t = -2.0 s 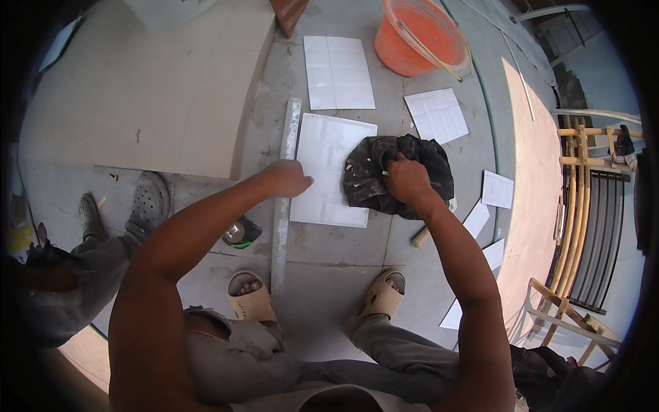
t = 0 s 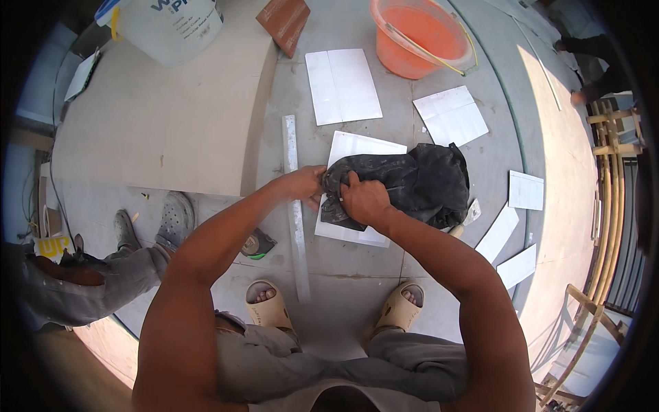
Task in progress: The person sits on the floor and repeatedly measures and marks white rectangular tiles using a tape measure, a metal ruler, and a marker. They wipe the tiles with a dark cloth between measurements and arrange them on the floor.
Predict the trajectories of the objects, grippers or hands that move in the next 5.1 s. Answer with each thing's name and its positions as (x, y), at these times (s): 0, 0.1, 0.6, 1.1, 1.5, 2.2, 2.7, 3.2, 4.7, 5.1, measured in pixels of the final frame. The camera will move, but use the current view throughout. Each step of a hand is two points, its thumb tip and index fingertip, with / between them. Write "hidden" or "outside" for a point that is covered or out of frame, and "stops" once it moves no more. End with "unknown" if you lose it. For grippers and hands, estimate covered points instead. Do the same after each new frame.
dark cloth: (402, 185) (405, 173) (409, 188) (411, 165) (414, 189) (459, 199) (410, 172) (410, 182) (411, 159) (407, 167)
left hand: (324, 193)/(335, 176) (324, 190)/(332, 174) (324, 213)/(326, 189) (323, 216)/(322, 194) (327, 192)/(326, 197) (327, 191)/(329, 193) (338, 189)/(337, 193) stops
right hand: (348, 198)/(348, 193) (358, 168)/(359, 165) (365, 200)/(366, 196) (367, 151)/(370, 149) (387, 203)/(386, 198) (488, 202)/(494, 196) (379, 189)/(393, 174) (377, 210)/(377, 208) (366, 154)/(368, 156) (363, 161)/(366, 162)

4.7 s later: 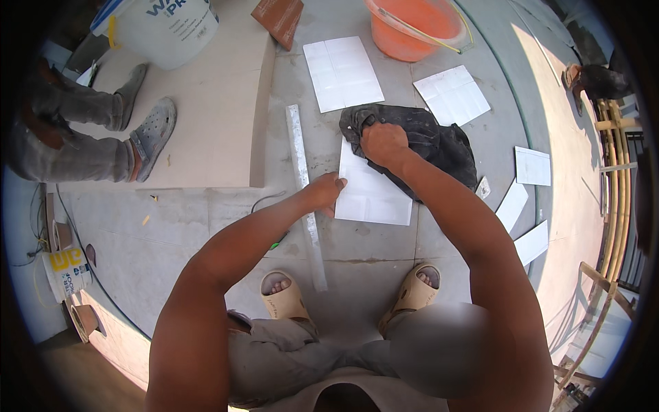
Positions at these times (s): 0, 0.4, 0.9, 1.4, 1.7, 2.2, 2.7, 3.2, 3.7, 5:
white rectangular tile: (375, 180) (373, 181) (376, 176) (374, 177) (376, 170) stops
dark cloth: (417, 144) (414, 153) (424, 144) (422, 154) (438, 165) (432, 177) (436, 154) (421, 155) (429, 158) (434, 170)
right hand: (372, 142)/(374, 144) (369, 150)/(373, 151) (375, 138)/(378, 141) (381, 160)/(382, 160) (409, 193)/(408, 193) (411, 231)/(406, 229) (397, 152)/(397, 150) (374, 173)/(375, 170) (382, 182)/(382, 180) (391, 204)/(392, 201)

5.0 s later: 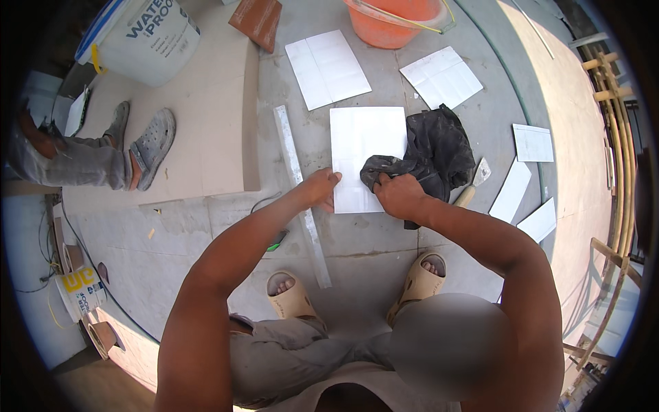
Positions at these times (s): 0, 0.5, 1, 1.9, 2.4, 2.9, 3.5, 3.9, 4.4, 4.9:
dark cloth: (430, 154) (455, 147) (477, 135) (470, 138) stops
green tape measure: (275, 241) (275, 241) (275, 241) (279, 251) (328, 259) (282, 232) (275, 228) stops
black marker with white cap: hidden (515, 130) (534, 126) (417, 221) (365, 240) (428, 230) (424, 225) (441, 208) (437, 207) (403, 176)
left hand: (341, 173)/(340, 183) (295, 267)/(293, 253) (226, 321)/(249, 322) (288, 258)/(284, 244) (349, 261)/(351, 254) (316, 230)/(297, 224) (307, 219)/(288, 213) stops
right hand: (388, 194)/(389, 191) (502, 137)/(513, 131) (523, 104)/(520, 105) (407, 232)/(413, 227) (353, 255)/(358, 253) (408, 221)/(411, 224) (407, 214)/(407, 214) (426, 197)/(423, 196) (421, 190)/(419, 199) (395, 169)/(392, 177)

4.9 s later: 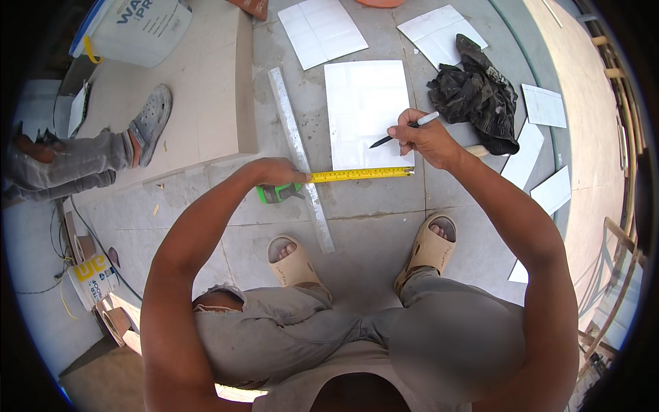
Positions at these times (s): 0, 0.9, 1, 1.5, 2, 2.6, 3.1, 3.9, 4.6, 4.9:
green tape measure: (278, 192) (278, 192) (278, 192) (278, 192) (267, 111) (266, 92) (269, 95) (270, 95) (271, 124) (254, 205)
black marker with white cap: (404, 130) (388, 151) (389, 151) (395, 139) (482, 66) (442, 50) (379, 53) (379, 54) (432, 38) (468, 61)
left hand: (310, 182)/(292, 177) (309, 180)/(290, 178) (309, 180)/(290, 178) (310, 182)/(291, 180) (303, 97)/(281, 100) (296, 81)/(276, 84) (300, 82)/(280, 86) (301, 83)/(279, 87) (307, 114)/(283, 116) (284, 200)/(265, 197)
right hand: (394, 122)/(392, 132) (373, 160)/(375, 162) (372, 160)/(374, 162) (380, 145)/(381, 148) (456, 57)/(454, 63) (421, 42)/(417, 50) (363, 56)/(364, 60) (361, 58)/(362, 62) (407, 35)/(404, 40) (446, 51)/(443, 67)

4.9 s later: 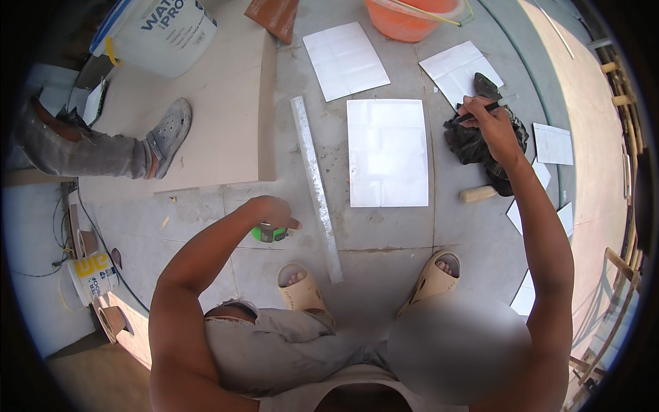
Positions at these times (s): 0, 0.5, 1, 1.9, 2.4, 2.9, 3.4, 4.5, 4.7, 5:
green tape measure: (270, 231) (271, 245) stops
metal ruler: (316, 190) (320, 190) (344, 172) (371, 179) (373, 175) stops
black marker with white cap: (487, 108) (469, 188) (402, 231) (382, 222) (394, 225) (393, 223) (393, 223) (394, 224) (394, 224) (400, 212)
left hand: (299, 228)/(279, 222) (327, 183)/(303, 181) (352, 169)/(328, 160) (364, 170)/(354, 121) (366, 168)/(360, 120) stops
right hand: (468, 97)/(463, 112) (451, 191)/(460, 208) (389, 246)/(400, 249) (371, 236)/(381, 241) (376, 233)/(378, 238) (375, 233)/(378, 238) (375, 233)/(377, 237) (376, 233)/(378, 237) (375, 232)/(377, 237) (380, 225)/(384, 228)

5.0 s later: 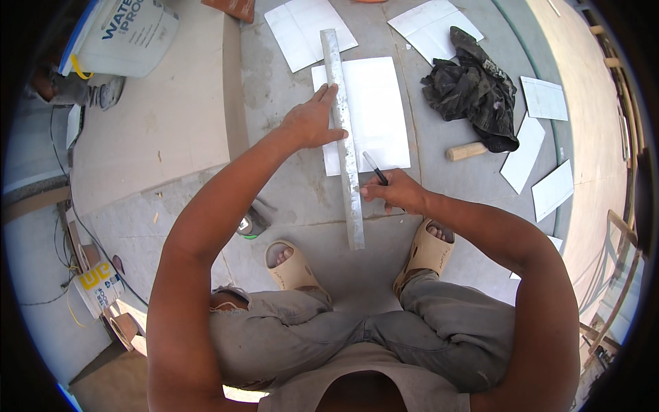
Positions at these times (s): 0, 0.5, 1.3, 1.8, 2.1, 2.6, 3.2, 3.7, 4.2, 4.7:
metal ruler: (345, 139) (344, 139) (346, 138) (345, 139) (345, 139) (344, 139) (345, 137) (316, 133) (292, 145) (279, 142)
black marker with white cap: (382, 177) (374, 179) (393, 138) (366, 72) (359, 73) (367, 132) (388, 202) (428, 192) (430, 165) (350, 48)
right hand: (362, 193)/(367, 195) (359, 194)/(362, 195) (380, 127)/(377, 145) (359, 73)/(361, 63) (351, 77)/(354, 67) (362, 135)/(364, 127) (384, 209)/(384, 198) (414, 188)/(421, 189) (418, 166)/(435, 171) (344, 55)/(357, 51)

